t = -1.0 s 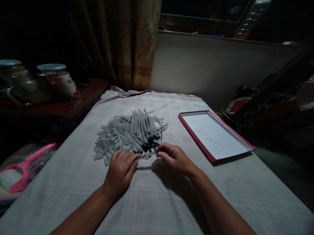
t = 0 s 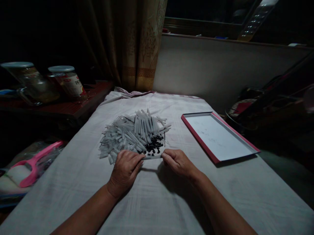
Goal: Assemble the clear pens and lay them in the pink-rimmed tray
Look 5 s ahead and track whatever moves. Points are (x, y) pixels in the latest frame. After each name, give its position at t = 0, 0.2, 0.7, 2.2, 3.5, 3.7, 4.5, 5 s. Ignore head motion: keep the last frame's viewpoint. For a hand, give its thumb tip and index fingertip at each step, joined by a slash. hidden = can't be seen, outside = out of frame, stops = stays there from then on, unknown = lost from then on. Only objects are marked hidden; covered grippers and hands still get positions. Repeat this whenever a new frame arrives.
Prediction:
clear pen: (152, 157) (153, 158) (158, 162) (169, 154) (159, 167) (158, 169) (197, 138) (200, 139)
left hand: (142, 162)/(145, 157) (143, 162)/(146, 158) (149, 168)/(152, 163) (136, 151)/(135, 148) (148, 168)/(152, 165) (148, 170)/(153, 166) (143, 161)/(147, 152) (141, 160)/(147, 154)
right hand: (161, 155)/(166, 165) (163, 158)/(165, 166) (165, 165)/(164, 169) (180, 158)/(177, 156) (169, 171)/(164, 173) (168, 172)/(163, 174) (205, 143)/(202, 144) (203, 150)/(198, 149)

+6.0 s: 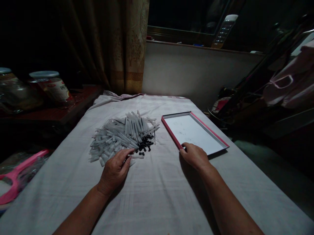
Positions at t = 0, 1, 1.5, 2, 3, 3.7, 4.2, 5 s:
clear pen: hidden hidden (136, 156) (129, 153) (135, 153) (137, 152) (136, 154) (145, 160)
thin ink refill: hidden hidden hidden (158, 136) (153, 137) (142, 148) hidden hidden
left hand: (130, 157)/(134, 150) (126, 154)/(130, 149) (130, 152)/(133, 153) (128, 154)/(129, 152) (132, 158)/(136, 152) (132, 157)/(136, 151) (133, 159)/(137, 152) (140, 165)/(143, 159)
right hand: (182, 149)/(182, 148) (158, 137)/(155, 135) (144, 155)/(141, 154) (166, 140)/(166, 142) (163, 126)/(165, 129) (147, 142)/(146, 144) (151, 150)/(149, 150) (151, 161)/(147, 160)

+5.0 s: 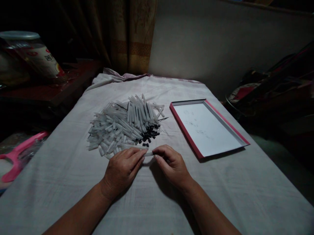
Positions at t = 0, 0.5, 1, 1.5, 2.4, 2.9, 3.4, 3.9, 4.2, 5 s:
clear pen: (149, 154) (151, 157) (150, 157) (150, 156) (150, 156) (150, 156) (146, 153) (146, 152) (159, 143) (156, 149)
left hand: (143, 159)/(147, 152) (144, 161)/(148, 154) (144, 160)/(147, 154) (143, 160)/(147, 154) (144, 161)/(148, 154) (144, 161)/(148, 154) (138, 155)/(136, 154) (139, 155)/(137, 148) (135, 156)/(132, 154) (137, 154)/(136, 150)
right hand: (157, 156)/(152, 154) (157, 155)/(155, 161) (156, 159)/(153, 157) (157, 158)/(155, 159) (157, 159)/(154, 158) (157, 158)/(154, 160) (162, 152)/(162, 160) (161, 152)/(159, 151) (171, 142)/(170, 143) (170, 145)/(170, 149)

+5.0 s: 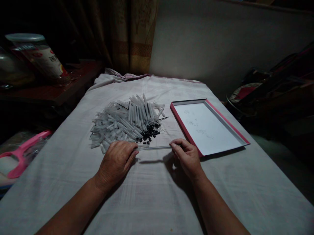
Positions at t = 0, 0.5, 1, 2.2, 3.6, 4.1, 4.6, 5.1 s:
clear pen: (156, 148) (152, 150) (154, 152) (197, 133) (196, 136) stops
clear pen: hidden hidden hidden hidden (155, 117) (147, 130) (136, 138) (131, 135)
thin ink refill: hidden hidden hidden hidden hidden hidden (160, 120) (172, 108)
left hand: (137, 152)/(137, 149) (139, 153)/(143, 148) (141, 156)/(145, 151) (140, 153)/(145, 141) (115, 136)/(119, 130) (128, 144)/(127, 131) (128, 143)/(130, 138) (124, 140)/(128, 134)
right hand: (170, 144)/(170, 147) (162, 151)/(159, 150) (162, 154)/(158, 155) (198, 136)/(194, 135) (158, 118)/(158, 119) (154, 126)/(154, 132) (162, 119)/(161, 120) (184, 101)/(181, 104)

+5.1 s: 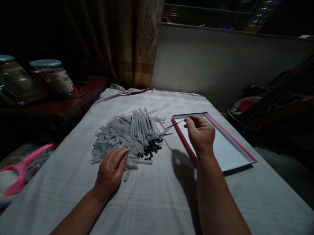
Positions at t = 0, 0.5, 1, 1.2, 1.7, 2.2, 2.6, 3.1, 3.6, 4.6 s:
thin ink refill: (174, 125) (156, 136) (141, 147) hidden hidden hidden hidden hidden hidden hidden
small black end plug: hidden hidden hidden hidden hidden (149, 145) (148, 145) (146, 143) (143, 146) hidden
right hand: (185, 119)/(183, 120) (171, 121)/(169, 124) (147, 143)/(142, 144) (160, 142)/(156, 143) (155, 152)/(154, 150) (151, 146)/(149, 145) (149, 146)/(148, 142) (147, 145)/(145, 141) (143, 150)/(140, 146) (142, 145)/(151, 157)

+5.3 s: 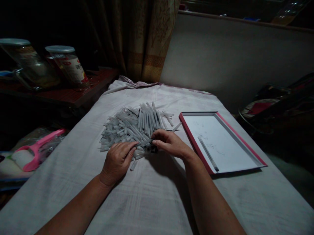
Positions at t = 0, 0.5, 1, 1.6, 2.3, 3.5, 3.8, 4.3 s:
clear pen: (144, 143) (145, 143) (144, 143) (145, 144) (145, 143) (164, 159) (161, 167) (155, 167)
left hand: (135, 149)/(139, 143) (136, 150)/(139, 144) (136, 149)/(138, 144) (136, 150)/(139, 144) (136, 149)/(139, 144) (134, 167)/(130, 163) (134, 167)/(134, 163) (137, 172)/(138, 165)
right hand: (152, 142)/(152, 143) (152, 140)/(156, 147) (152, 140)/(155, 145) (152, 140)/(156, 147) (150, 137)/(158, 149) (180, 160)/(178, 158) (178, 162)/(175, 160) (173, 166)/(171, 161)

